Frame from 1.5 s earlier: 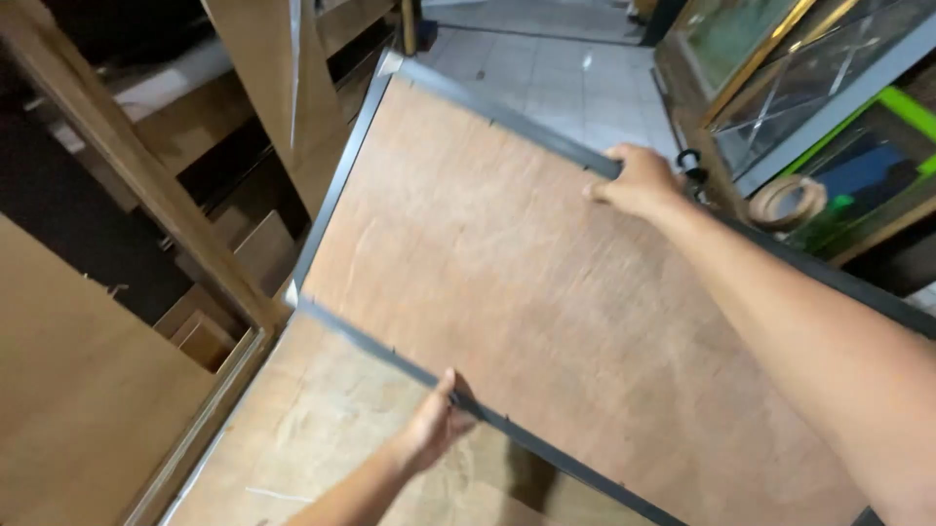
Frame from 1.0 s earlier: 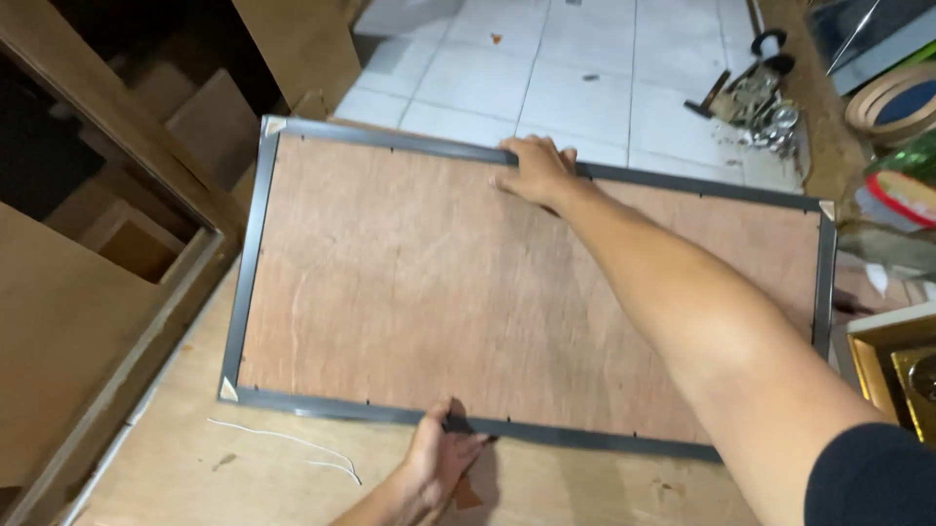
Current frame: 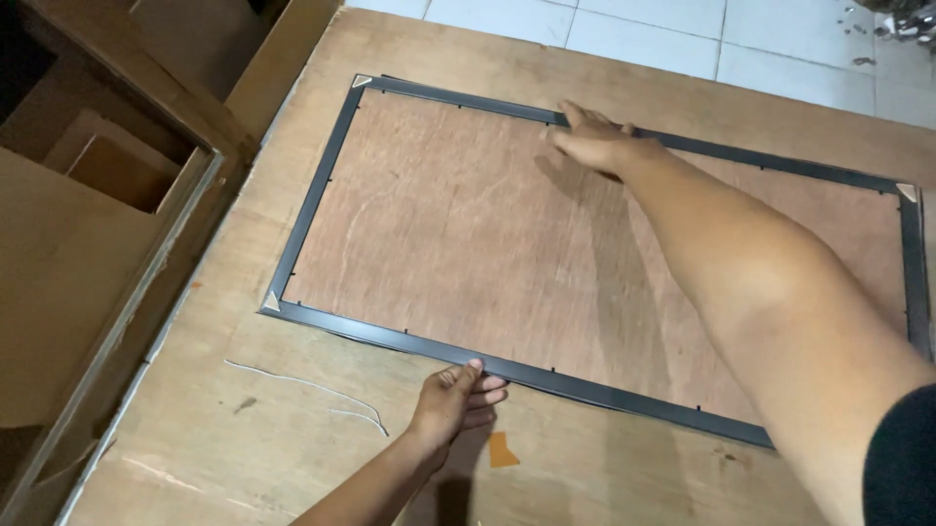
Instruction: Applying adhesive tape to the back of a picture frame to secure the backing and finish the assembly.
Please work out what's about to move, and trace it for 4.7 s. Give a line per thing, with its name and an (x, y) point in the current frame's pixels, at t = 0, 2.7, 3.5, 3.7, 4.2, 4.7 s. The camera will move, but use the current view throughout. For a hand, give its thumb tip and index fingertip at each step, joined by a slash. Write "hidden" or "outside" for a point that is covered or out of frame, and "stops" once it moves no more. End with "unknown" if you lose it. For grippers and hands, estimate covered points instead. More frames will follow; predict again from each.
black picture frame with plywood backing: (585, 256) (598, 232) stops
left hand: (477, 362)/(489, 382) outside outside outside outside outside
right hand: (550, 135)/(563, 102) outside outside outside outside outside

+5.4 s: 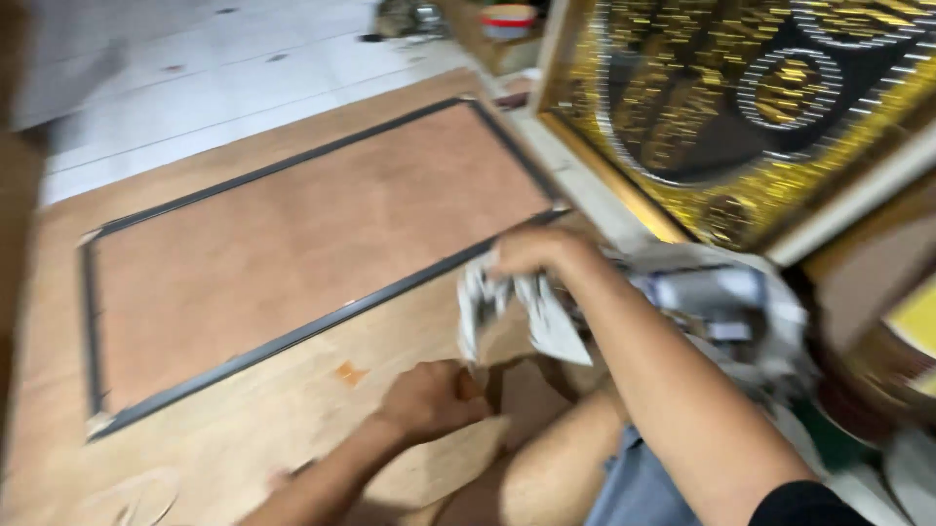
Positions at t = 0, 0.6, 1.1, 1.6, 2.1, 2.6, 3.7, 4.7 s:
black picture frame with plywood backing: (314, 245) (313, 234) (303, 237) (302, 246) (294, 249) (263, 247) stops
brown packing tape roll: (468, 384) (289, 335) (295, 346) (292, 339) (270, 305) (314, 285) (296, 294) (313, 286)
light gray rag: (512, 307) (399, 359) stops
left hand: (472, 406)/(462, 397) (271, 337)/(268, 319) (278, 341)/(275, 332) (277, 335)/(269, 339) (285, 297)/(289, 301) (332, 316)/(331, 303) (308, 313)/(315, 281) (324, 308)/(329, 297)
right hand: (494, 273)/(509, 273) (380, 310)/(382, 278) (383, 314)/(384, 284) (391, 306)/(385, 290) (358, 307)/(358, 295) (336, 313)/(327, 259) (327, 314)/(309, 275) (339, 321)/(321, 261)

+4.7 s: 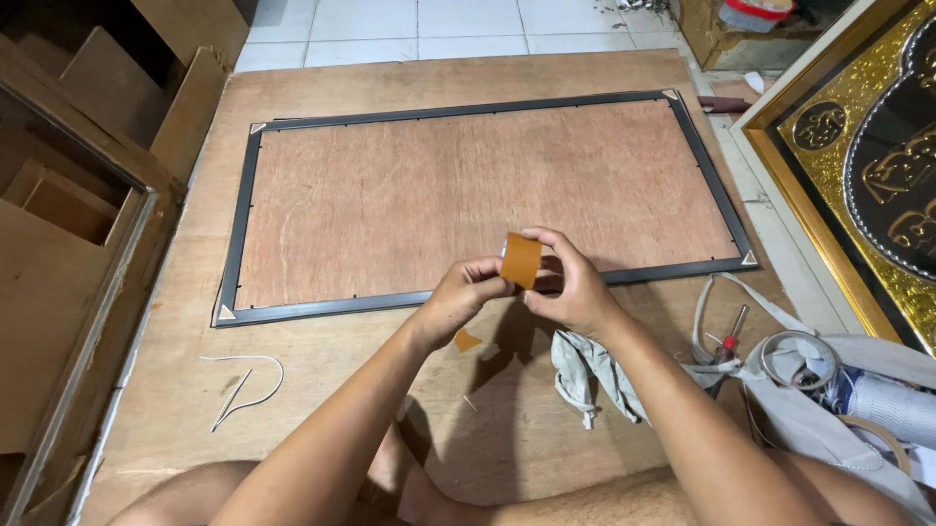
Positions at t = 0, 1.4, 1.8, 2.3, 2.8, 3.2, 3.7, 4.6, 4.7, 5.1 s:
brown packing tape roll: (521, 260) (523, 238) (539, 242) (527, 252) (493, 278) (531, 294) (498, 275) stops
left hand: (518, 285)/(526, 275) (515, 268)/(534, 238) (546, 287)/(559, 265) (540, 287)/(548, 268) (478, 233)/(480, 270) (520, 255)/(523, 245) (491, 246)/(485, 266) (519, 286)/(489, 302) stops
right hand: (521, 300)/(522, 229) (529, 274)/(545, 201) (561, 247)/(551, 200) (548, 280)/(538, 211) (504, 290)/(507, 267) (542, 263)/(534, 260) (512, 274)/(517, 265) (520, 295)/(527, 275) stops

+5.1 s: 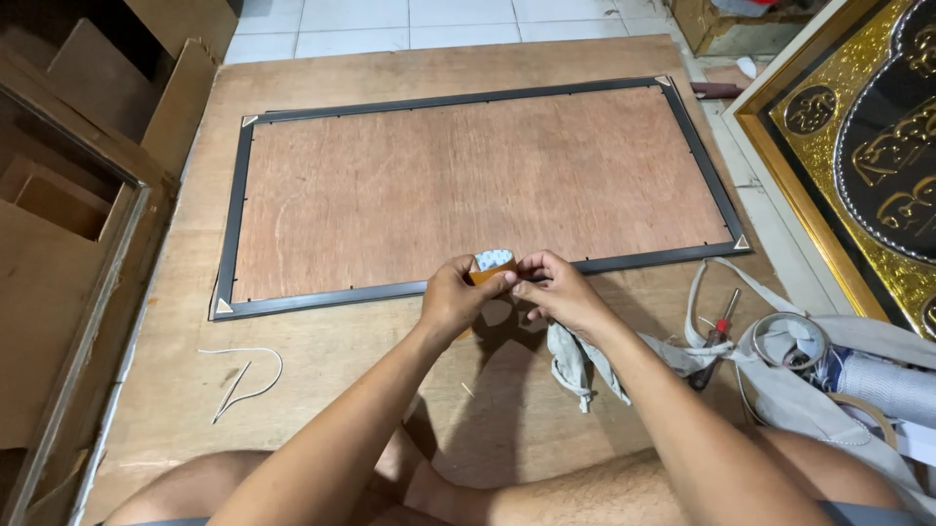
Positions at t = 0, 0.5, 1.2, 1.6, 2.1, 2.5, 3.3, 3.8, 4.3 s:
brown packing tape roll: (493, 267) (493, 269) (505, 231) (548, 169) (550, 158) (559, 143) (584, 87) (531, 263) (460, 0)
left hand: (515, 280)/(483, 294) (516, 283)/(480, 292) (530, 253)/(487, 260) (588, 217)/(536, 205) (588, 216)/(540, 210) (604, 214)/(553, 195) (638, 152)/(567, 158) (555, 303)/(531, 247) (483, 16)/outside
right hand: (513, 287)/(520, 269) (517, 289)/(525, 274) (530, 258)/(543, 223) (564, 212)/(597, 168) (569, 220)/(607, 146) (583, 211)/(627, 130) (638, 171)/(663, 48) (617, 198)/(602, 170) (558, 57)/(557, 64)

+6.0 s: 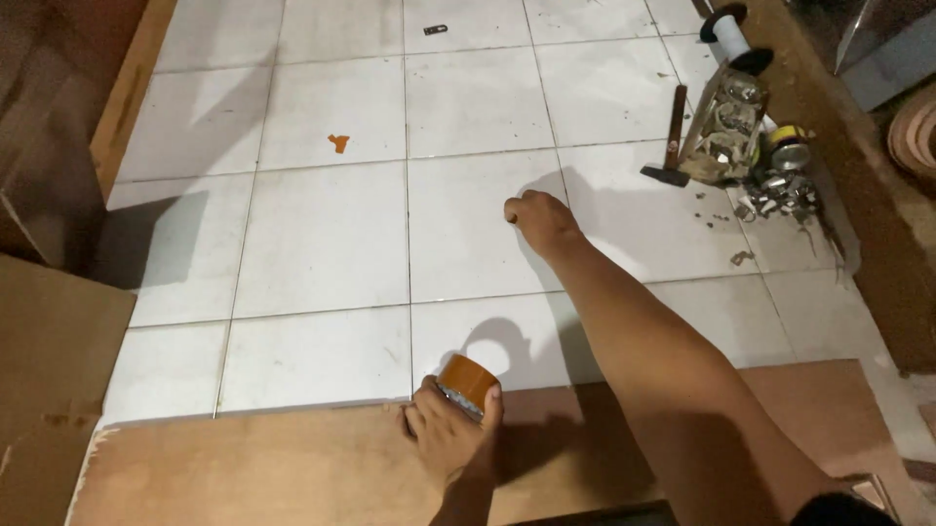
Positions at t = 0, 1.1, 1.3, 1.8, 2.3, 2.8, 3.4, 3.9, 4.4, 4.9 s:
brown packing tape roll: (467, 386) outside outside hidden hidden hidden hidden hidden hidden hidden
small metal cutter blade: (512, 216) hidden hidden outside outside stops
left hand: (497, 385)/(432, 381) outside outside unknown
right hand: (524, 221)/(519, 229) outside outside outside outside unknown

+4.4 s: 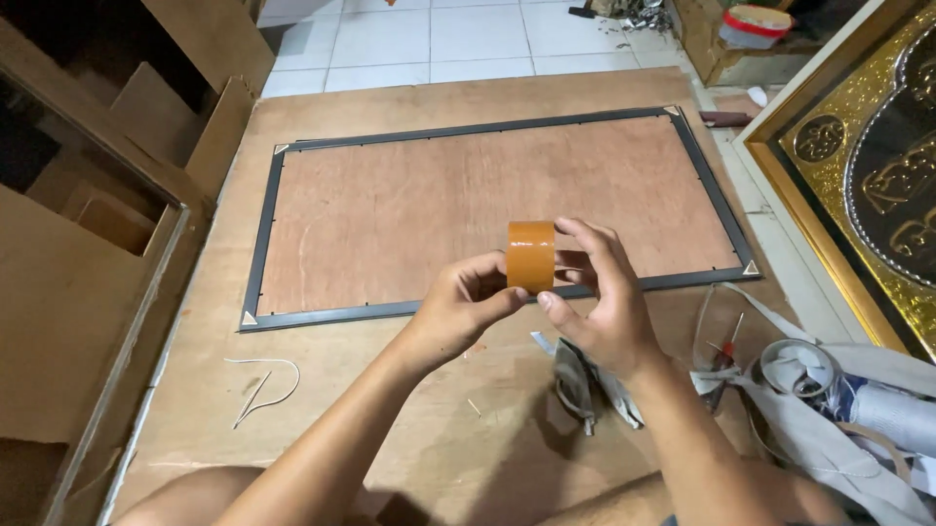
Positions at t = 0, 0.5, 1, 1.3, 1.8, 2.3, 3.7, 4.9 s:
brown packing tape roll: (531, 256) (518, 247) (511, 259) (516, 258) (510, 260) (541, 262) (526, 268) (540, 278)
left hand: (537, 296)/(532, 293) (513, 295)/(528, 288) (517, 304)/(533, 295) (517, 301)/(532, 295) (518, 302)/(528, 296) (537, 295)/(535, 304) (509, 284)/(527, 276) (527, 311)/(531, 323)
right hand: (541, 297)/(559, 221) (534, 277)/(540, 253) (541, 283)/(559, 297) (540, 283)/(556, 287) (541, 281)/(558, 297) (530, 305)/(573, 223) (529, 304)/(543, 257) (557, 309)/(543, 228)

